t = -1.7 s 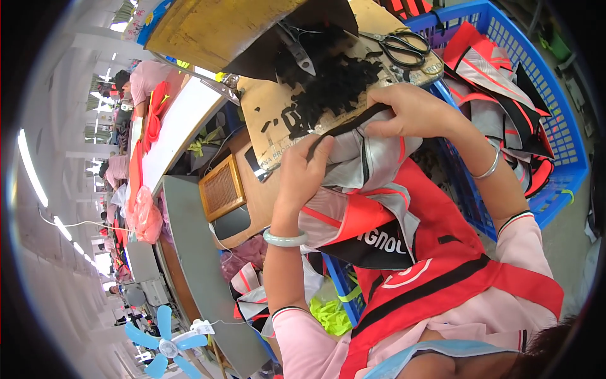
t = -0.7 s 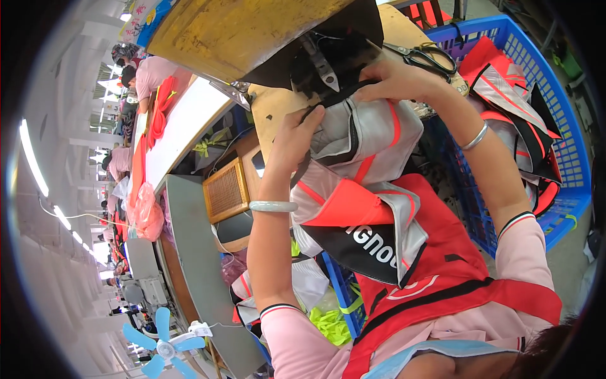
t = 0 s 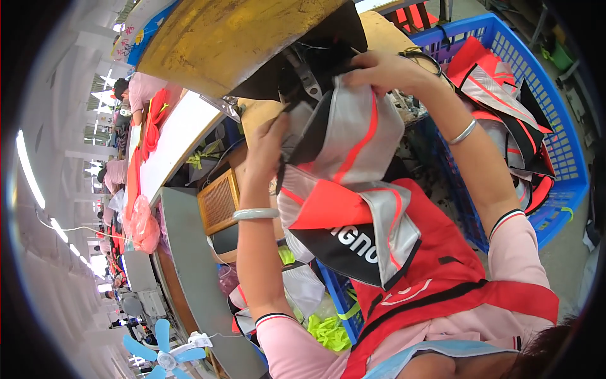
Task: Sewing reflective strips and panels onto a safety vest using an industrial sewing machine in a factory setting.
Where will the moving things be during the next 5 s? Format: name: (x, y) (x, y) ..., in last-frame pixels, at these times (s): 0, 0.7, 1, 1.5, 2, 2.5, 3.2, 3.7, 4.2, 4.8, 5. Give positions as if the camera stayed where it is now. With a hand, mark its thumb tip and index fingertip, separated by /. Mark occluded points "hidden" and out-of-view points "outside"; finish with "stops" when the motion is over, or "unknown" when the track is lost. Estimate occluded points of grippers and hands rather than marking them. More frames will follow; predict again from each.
red and black vest panel with silver reflective straps: (358, 137) (439, 181) (452, 244) (426, 217) (418, 192) (429, 167) (437, 155) (453, 159) (509, 168) (520, 154) (520, 154)
red and black reflective vest panel with white lettering: (341, 216) (376, 237) (376, 237) (365, 244) (328, 217) (318, 197) (319, 187) (310, 214) (408, 225) (430, 241) (431, 241)
left hand: (288, 117)/(296, 121) (403, 168)/(399, 163) (417, 171)/(417, 169) (358, 210)/(353, 201) (313, 147)/(312, 150) (304, 120)/(305, 125) (294, 112)/(300, 118) (280, 150)/(283, 158) (344, 214)/(341, 207) (387, 251)/(380, 236) (383, 259)/(374, 247)
right hand: (346, 88)/(354, 81) (411, 226)/(390, 210) (400, 206)/(394, 196) (401, 190)/(405, 180) (360, 127)/(371, 125) (343, 102)/(359, 103) (335, 95)/(346, 96) (388, 83)/(397, 92) (544, 132)/(544, 116) (405, 247)/(410, 234) (416, 239)/(422, 224)

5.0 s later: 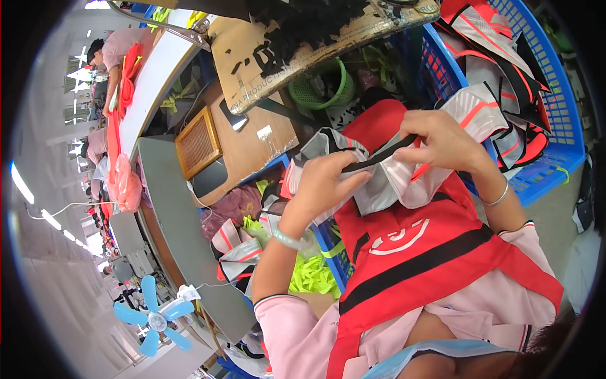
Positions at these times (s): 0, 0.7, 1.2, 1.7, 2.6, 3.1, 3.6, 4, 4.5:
red and black reflective vest panel with white lettering: (421, 161) (390, 103) (382, 91) (381, 87) (378, 85) (427, 127) (514, 89) (505, 99) (505, 99)
red and black vest panel with silver reflective straps: hidden (300, 120) (293, 101) (292, 100) (292, 98) (292, 125) (373, 170) (377, 165) (380, 156)
left hand: (366, 182)/(355, 168) (309, 59)/(296, 58) (289, 31)/(287, 39) (285, 26)/(283, 31) (278, 29)/(279, 35) (276, 75)/(280, 77) (380, 135)/(377, 125) (404, 128)/(404, 114) (374, 136)/(371, 123)
right hand: (403, 156)/(410, 140) (350, 34)/(366, 25) (326, 11)/(347, 7) (321, 3)/outside (318, 3)/outside (502, 41)/(494, 27) unknown

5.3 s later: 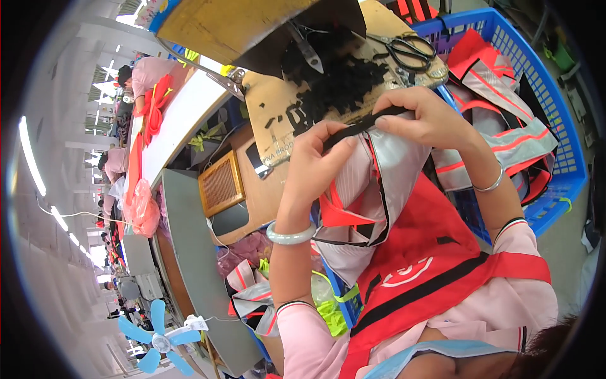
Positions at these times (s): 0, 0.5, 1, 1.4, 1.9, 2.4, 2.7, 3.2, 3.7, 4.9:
red and black vest panel with silver reflective straps: (379, 180) (368, 148) (362, 143) (363, 139) (387, 181) (411, 219) (417, 230) (408, 220) (408, 200) (396, 148)
red and black reflective vest panel with white lettering: (339, 204) (324, 159) (321, 148) (320, 144) (353, 194) (357, 217) (359, 231) (363, 257) (344, 237) (326, 178)
left hand: (354, 144)/(352, 138) (325, 96)/(325, 94) (319, 84)/(320, 84) (315, 83)/(315, 81) (353, 151)/(350, 140) (378, 227)/(377, 204) (375, 218)/(368, 200) (364, 188)/(374, 163) (346, 164)/(345, 156) (316, 88)/(319, 95)
right hand: (384, 128)/(383, 121) (349, 84)/(348, 85) (341, 74)/(341, 77) (337, 72)/(339, 75) (390, 177)/(375, 135) (434, 221)/(419, 205) (449, 227)/(439, 211) (420, 194)/(417, 143) (382, 161)/(383, 150) (342, 79)/(345, 79)

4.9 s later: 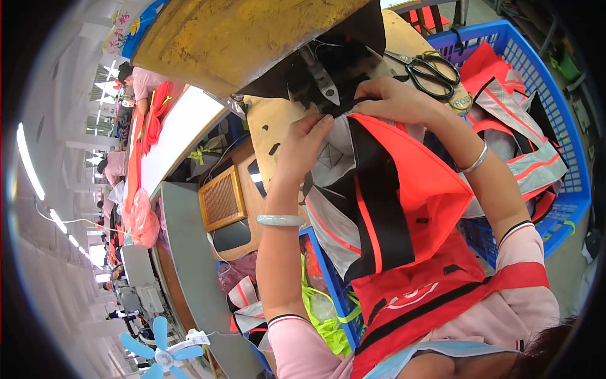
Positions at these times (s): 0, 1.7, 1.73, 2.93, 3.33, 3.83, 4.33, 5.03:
red and black vest panel with silver reflective straps: (412, 189) (452, 274) (455, 277) (430, 203) (429, 191) (426, 191) (474, 205) (534, 191)
red and black reflective vest panel with white lettering: (336, 218) (384, 247) (386, 248) (335, 206) (333, 195) (331, 194) (339, 223) (383, 263)
left hand: (328, 117)/(330, 124) (441, 196)/(435, 196) (446, 195)/(441, 195) (331, 138)/(329, 139) (323, 124)/(323, 126) (319, 118)/(320, 119) (310, 173)/(308, 179) (413, 222)/(405, 222)
right hand: (358, 111)/(359, 108) (411, 235)/(405, 224) (414, 227)/(406, 217) (369, 115)/(378, 111) (358, 103)/(368, 102) (355, 98)/(365, 97) (438, 115)/(443, 126) (402, 264)/(389, 252)

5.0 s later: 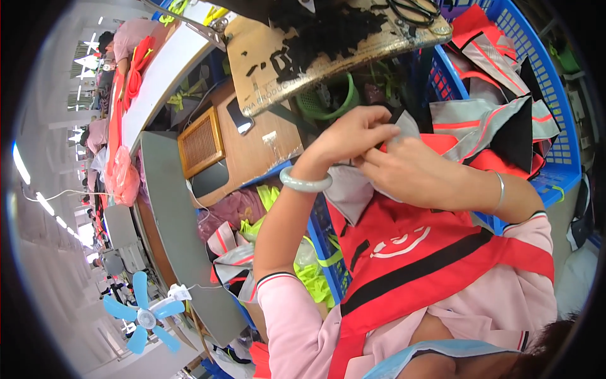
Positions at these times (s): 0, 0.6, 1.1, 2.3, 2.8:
red and black reflective vest panel with white lettering: (365, 180) (437, 154) (427, 117) (402, 107) hidden
red and black vest panel with silver reflective straps: hidden (350, 188) (320, 133) (301, 112) (305, 151)
left hand: (395, 134)/(387, 137) (354, 145)/(346, 135) (311, 58)/(309, 64) (286, 26)/(292, 33) (279, 106)/(284, 106)
right hand: (385, 181)/(370, 167) (398, 120)/(400, 115) (359, 33)/(367, 34) (332, 7)/(338, 9) unknown

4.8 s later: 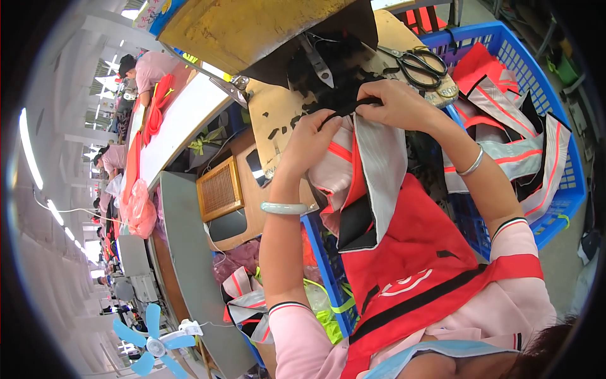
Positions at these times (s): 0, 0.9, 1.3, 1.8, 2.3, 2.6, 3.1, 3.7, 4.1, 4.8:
red and black vest panel with silver reflective straps: (371, 180) (361, 164) (361, 162) (370, 205) (394, 218) (405, 221) (400, 230) (370, 192) (359, 169) (353, 164)
left hand: (339, 122)/(336, 122) (325, 99)/(327, 100) (324, 96)/(327, 98) (320, 138)/(324, 132) (354, 204)/(351, 177) (376, 202)/(381, 180) (377, 199)/(378, 182) (342, 142)/(338, 144) (329, 113)/(324, 123) (321, 97)/(322, 104)
right hand: (364, 113)/(367, 105) (345, 90)/(346, 93) (343, 86)/(345, 90) (386, 130)/(383, 132) (407, 194)/(401, 191) (436, 179)/(431, 158) (400, 196)/(402, 182) (375, 145)/(375, 130) (356, 113)/(362, 100) (347, 97)/(348, 81)

